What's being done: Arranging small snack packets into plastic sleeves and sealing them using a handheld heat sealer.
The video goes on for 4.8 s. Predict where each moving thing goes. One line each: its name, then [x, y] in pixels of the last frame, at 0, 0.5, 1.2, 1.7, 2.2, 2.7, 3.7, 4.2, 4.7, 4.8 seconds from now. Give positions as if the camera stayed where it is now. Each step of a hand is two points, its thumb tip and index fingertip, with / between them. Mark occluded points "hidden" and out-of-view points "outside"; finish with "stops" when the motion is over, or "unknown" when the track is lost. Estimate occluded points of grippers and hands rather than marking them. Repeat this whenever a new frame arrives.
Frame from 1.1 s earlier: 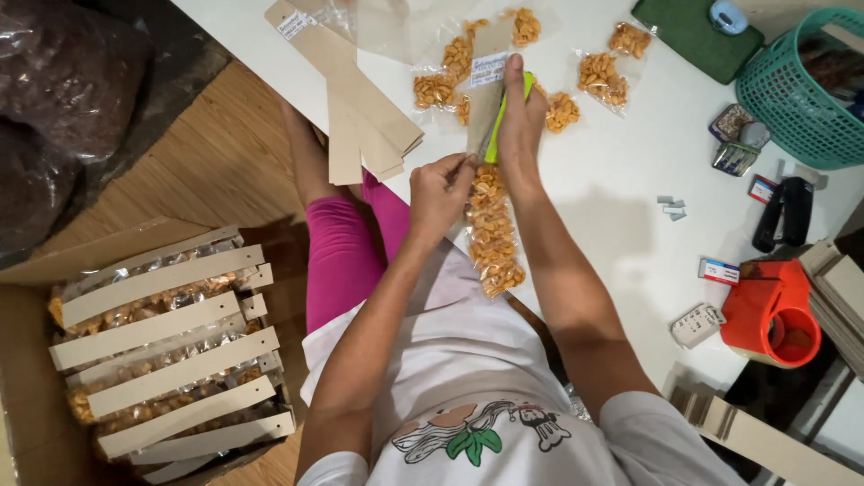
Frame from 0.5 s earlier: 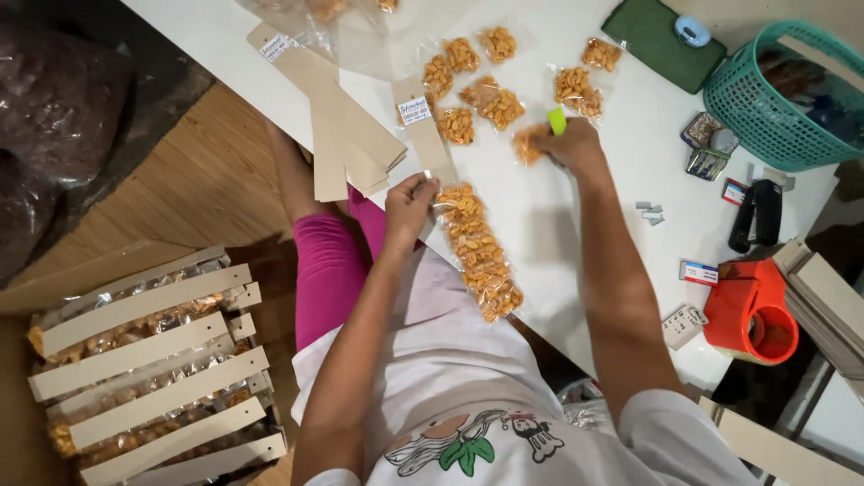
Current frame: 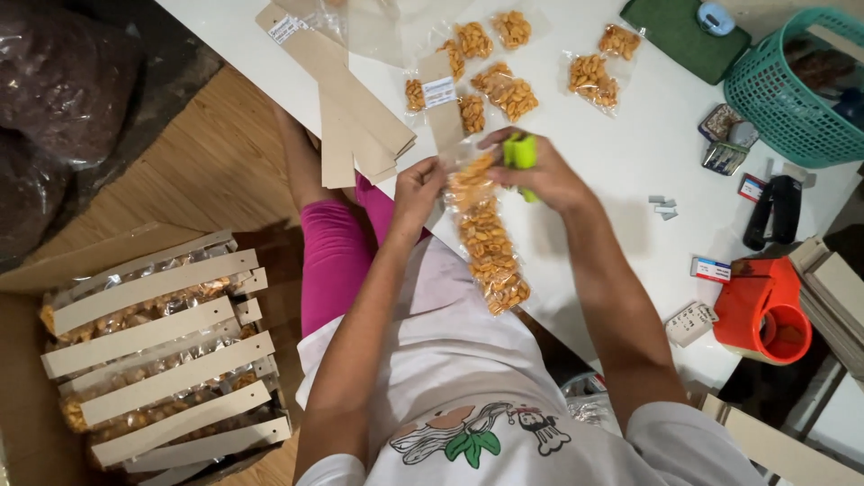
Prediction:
lime green stapler: [521, 162] [522, 140] [494, 113] [549, 113] [501, 141] [509, 129] [565, 80] [607, 111] [506, 144] [507, 144]
small clear packet of orange snacks: [470, 177] [468, 175] [476, 178] [453, 183] hidden hidden hidden hidden hidden hidden
small clear packet of orange snacks: [513, 97] [513, 97] [513, 97] [506, 119] [460, 168] [464, 168] [467, 172] [457, 177] hidden hidden
small clear packet of orange snacks: [587, 73] [587, 73] [587, 73] [587, 73] [587, 73] [587, 73] [587, 73] [566, 108] [460, 159] [463, 159]
left hand: [447, 164]/[450, 157] [448, 161]/[454, 165] [463, 159]/[462, 184] [426, 155]/[427, 153] [440, 145]/[445, 151] [446, 145]/[453, 151] [448, 147]/[443, 177] [435, 151]/[434, 147] [436, 143]/[444, 139] [448, 146]/[451, 142]
right hand: [482, 179]/[483, 144] [503, 126]/[505, 132] [492, 64]/[473, 85] [519, 116]/[530, 114] [467, 158]/[467, 121] [468, 133]/[480, 105] [542, 63]/[549, 63] [571, 105]/[582, 97] [473, 149]/[479, 134] [471, 150]/[477, 129]

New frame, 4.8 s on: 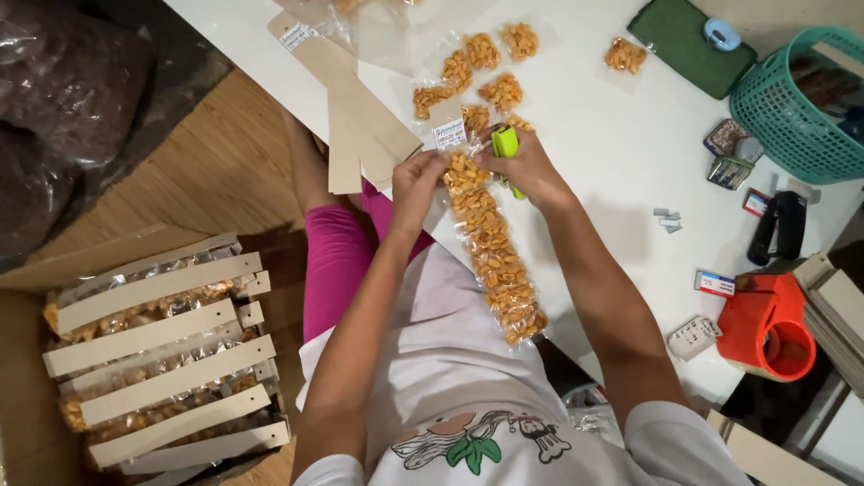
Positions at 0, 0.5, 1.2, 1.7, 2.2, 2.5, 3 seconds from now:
lime green stapler: [508, 155] [578, 128] [572, 164] [507, 145] [505, 121] [500, 122] [598, 209]
labelled cardboard strip with attached snack packets: [482, 227] [481, 228] [480, 230] [487, 232] [495, 235] [497, 238] [208, 339]
small clear packet of orange snacks: [463, 170] [540, 151] [535, 201] [469, 177] [484, 182] [485, 190] hidden
left hand: [449, 156]/[452, 152] [437, 154]/[442, 155] [437, 158]/[439, 155] [454, 157]/[456, 155] [466, 159]/[476, 162] [475, 169]/[473, 188] [140, 371]/[168, 371]
right hand: [471, 161]/[478, 140] [547, 139]/[549, 117] [525, 180]/[532, 162] [472, 143]/[480, 136] [515, 64]/[493, 99] [502, 65]/[503, 106] [617, 163]/[597, 187]

